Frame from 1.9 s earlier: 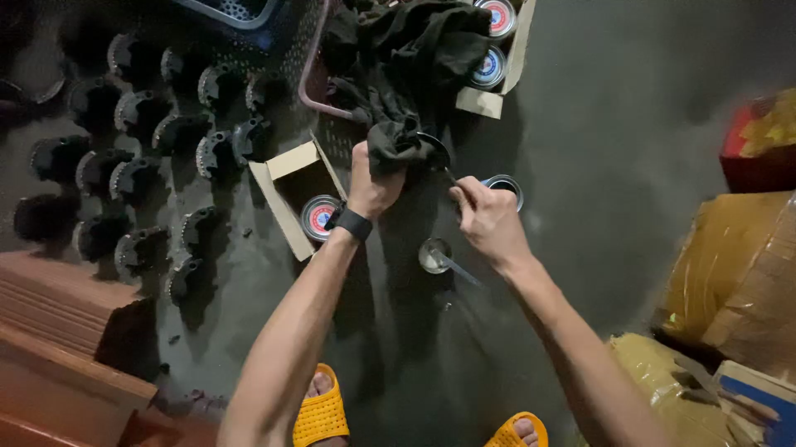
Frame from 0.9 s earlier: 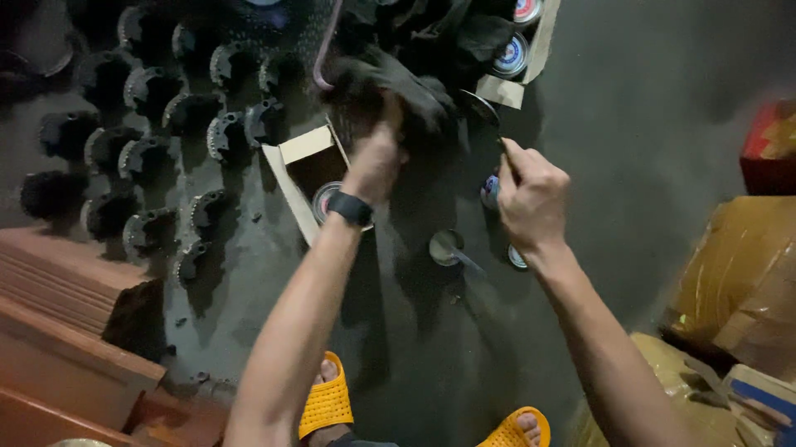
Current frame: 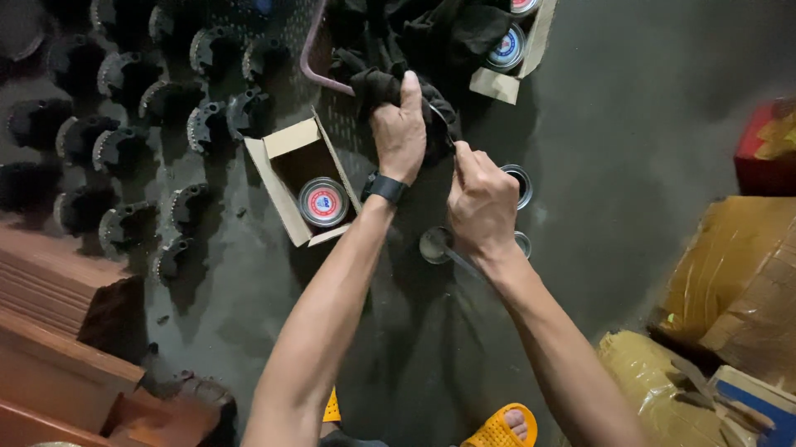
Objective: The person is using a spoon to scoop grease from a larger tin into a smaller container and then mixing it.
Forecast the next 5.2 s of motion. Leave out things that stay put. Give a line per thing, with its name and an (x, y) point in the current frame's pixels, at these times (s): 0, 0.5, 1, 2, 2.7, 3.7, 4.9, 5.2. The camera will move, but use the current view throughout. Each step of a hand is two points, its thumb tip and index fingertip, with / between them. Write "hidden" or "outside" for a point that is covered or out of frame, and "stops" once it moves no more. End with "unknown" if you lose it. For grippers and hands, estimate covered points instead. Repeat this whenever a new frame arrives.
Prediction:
metal spoon: (453, 144) (450, 137) (486, 170) (651, 232) (620, 252) (533, 362) (518, 330) (528, 292)
dark cloth rag: (410, 62) (407, 64) (426, 27) (403, 43) stops
open tin of grey grease: (512, 187) (512, 187) (518, 187) (524, 187) (501, 276) (479, 312) (486, 335) (487, 330)
left hand: (408, 74)/(409, 94) (407, 129)/(413, 113) (435, 99)/(426, 81) (468, 209)/(510, 159) (447, 247)/(421, 184) (454, 294)/(450, 222) (450, 338)/(472, 264) (452, 335)/(474, 267)
right hand: (458, 160)/(457, 143) (452, 149)/(440, 154) (487, 185)/(473, 182) (662, 232)/(651, 214) (647, 252)/(630, 241) (530, 369)/(535, 355) (517, 337)/(514, 327) (527, 291)/(514, 298)

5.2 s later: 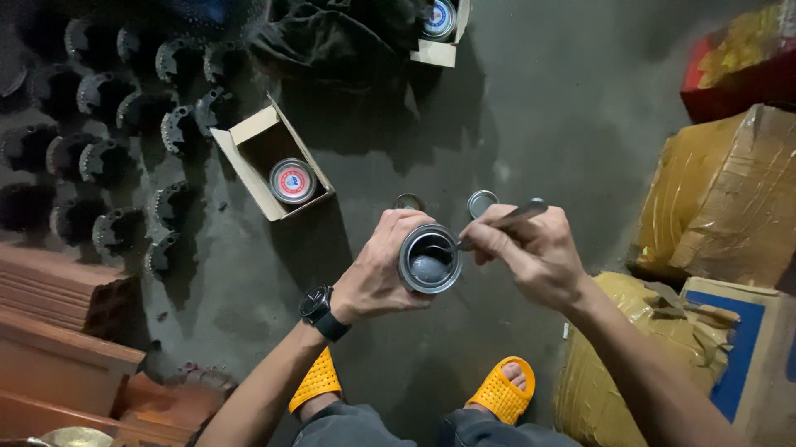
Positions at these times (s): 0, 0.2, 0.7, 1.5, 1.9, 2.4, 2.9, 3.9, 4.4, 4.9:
metal spoon: (480, 233) (483, 224) (481, 219) (496, 214) (486, 228) (488, 227) (503, 218) (505, 201) (496, 203) (490, 206)
open tin of grey grease: (430, 258) (431, 255) (426, 252) (420, 247) (423, 247) (425, 251) (419, 248) (420, 222) (420, 228) (429, 232)
left hand: (428, 295)/(434, 223) (431, 290)/(433, 224) (431, 286)/(430, 224) (432, 280)/(419, 216) (434, 283)/(420, 217) (436, 283)/(423, 221) (431, 283)/(416, 219) (439, 254)/(417, 188) (431, 255)/(419, 193) (442, 264)/(428, 203)
right hand: (478, 231)/(470, 242) (484, 209)/(472, 224) (489, 200)/(476, 215) (515, 199)/(496, 208) (493, 216)/(478, 225) (504, 212)/(487, 220) (519, 203)/(499, 212) (536, 182)/(514, 193) (510, 190)/(495, 199) (502, 193)/(488, 200)

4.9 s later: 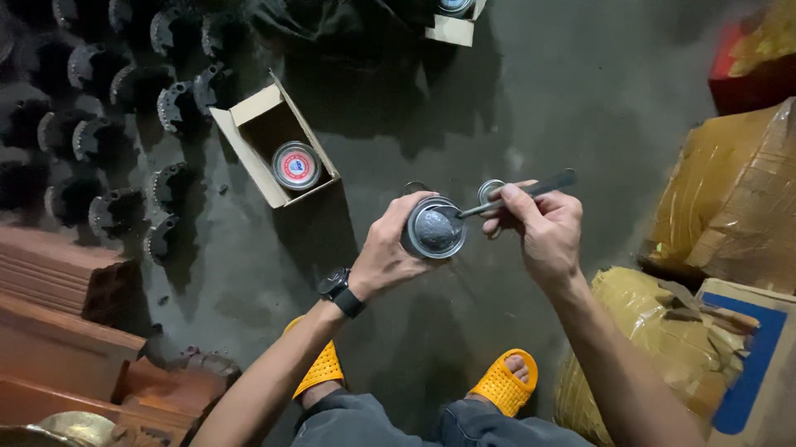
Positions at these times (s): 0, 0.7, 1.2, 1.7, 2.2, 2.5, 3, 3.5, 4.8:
metal spoon: (500, 202) (518, 189) (519, 181) (500, 179) (454, 184) (435, 171) (433, 182) (424, 200) (426, 203)
open tin of grey grease: (435, 227) (428, 210) (397, 148) (388, 129) stops
thin flat metal mixing blade: hidden hidden (442, 223) (442, 223) (442, 223) (442, 225) (440, 239) (438, 249) (436, 238)
left hand: (447, 260)/(436, 197) (442, 244)/(428, 178) (397, 171)/(389, 125) (470, 176)/(474, 150) (454, 190)/(448, 183) (436, 186)/(432, 172) (434, 193)/(430, 184) (423, 208)/(421, 199) (426, 214)/(420, 209)
right hand: (513, 190)/(497, 195) (551, 173)/(527, 181) (551, 167)/(527, 176) (513, 166)/(502, 170) (466, 183)/(460, 187) (455, 235)/(457, 219) (449, 253)/(447, 240) (445, 270)/(444, 256) (441, 261)/(437, 236)

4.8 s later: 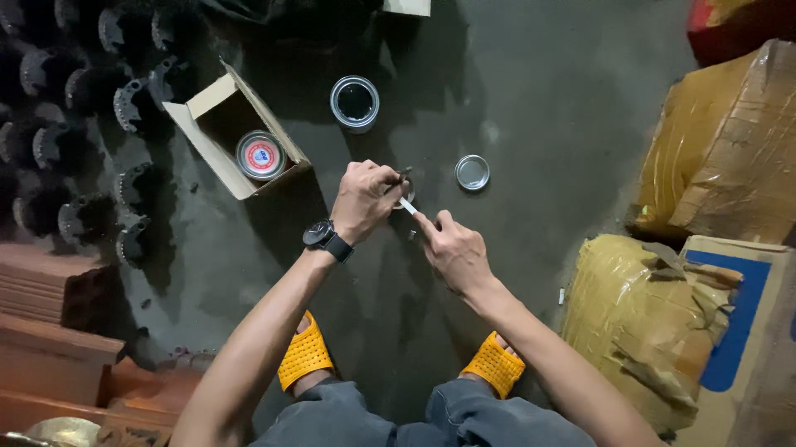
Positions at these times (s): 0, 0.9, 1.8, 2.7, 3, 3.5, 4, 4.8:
metal spoon: (402, 178) (394, 180) (395, 182) (389, 178) (391, 176) (392, 178) (393, 181) (361, 172)
left hand: (403, 189)/(396, 184) (394, 187)/(387, 185) (392, 188)/(391, 183) (392, 180)/(387, 174) (391, 182)/(385, 181) (392, 183)/(384, 180) (392, 189)/(392, 186) (374, 173)/(368, 172)
right hand: (423, 236)/(416, 210) (420, 225)/(419, 210) (414, 228)/(410, 209) (425, 228)/(423, 215) (413, 227)/(411, 208) (412, 224)/(411, 208) (417, 221)/(417, 209) (423, 220)/(420, 205)

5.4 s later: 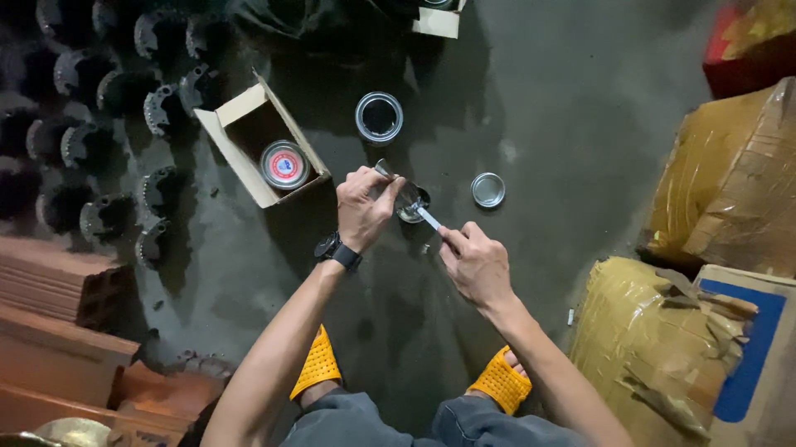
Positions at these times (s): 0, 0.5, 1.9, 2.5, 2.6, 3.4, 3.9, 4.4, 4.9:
metal spoon: (393, 179) (407, 185) (411, 188) (412, 182) (414, 182) (405, 176) (398, 180) (391, 183) (390, 182)
left hand: (400, 182)/(391, 183) (412, 191)/(408, 189) (416, 193)/(409, 193) (417, 187)/(405, 191) (418, 188)/(407, 192) (412, 181)/(402, 188) (405, 183)/(396, 185) (394, 189)/(392, 184) (395, 187)/(387, 187)
right hand: (445, 242)/(443, 230) (431, 231)/(432, 217) (431, 229)/(434, 217) (432, 236)/(439, 227) (429, 230)/(435, 222) (428, 228)/(431, 217) (435, 230)/(436, 221) (439, 238)/(439, 227) (440, 235)/(441, 227)

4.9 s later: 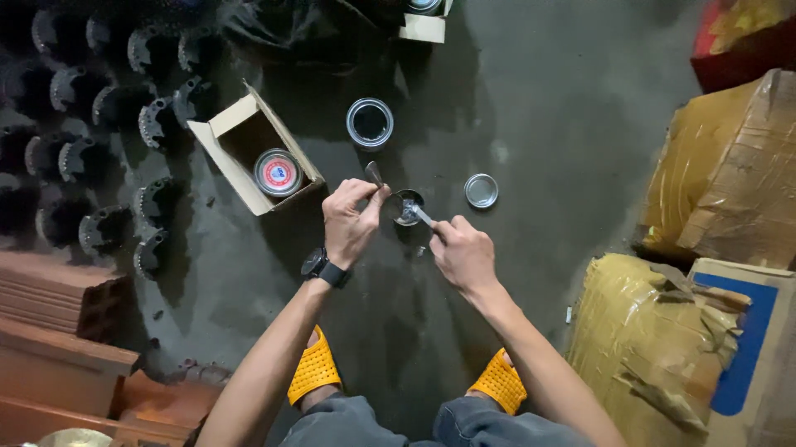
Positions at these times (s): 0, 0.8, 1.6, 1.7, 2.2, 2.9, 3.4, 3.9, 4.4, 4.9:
metal spoon: (381, 185) (400, 175) (396, 179) (397, 178) (400, 185) (400, 183) (395, 184) (389, 188) (386, 213) (366, 208)
left hand: (386, 190)/(378, 190) (405, 181)/(397, 185) (401, 186)/(391, 190) (400, 185)/(391, 189) (403, 190)/(397, 190) (404, 189)/(395, 194) (399, 190)/(391, 194) (392, 197)/(385, 194) (390, 217)/(388, 207) (369, 213)/(365, 204)
right hand: (434, 236)/(434, 228) (433, 235)/(435, 224) (424, 236)/(426, 224) (426, 237)/(427, 226) (418, 233)/(418, 216) (418, 233)/(419, 219) (425, 238)/(428, 227) (430, 233)/(432, 223) stops

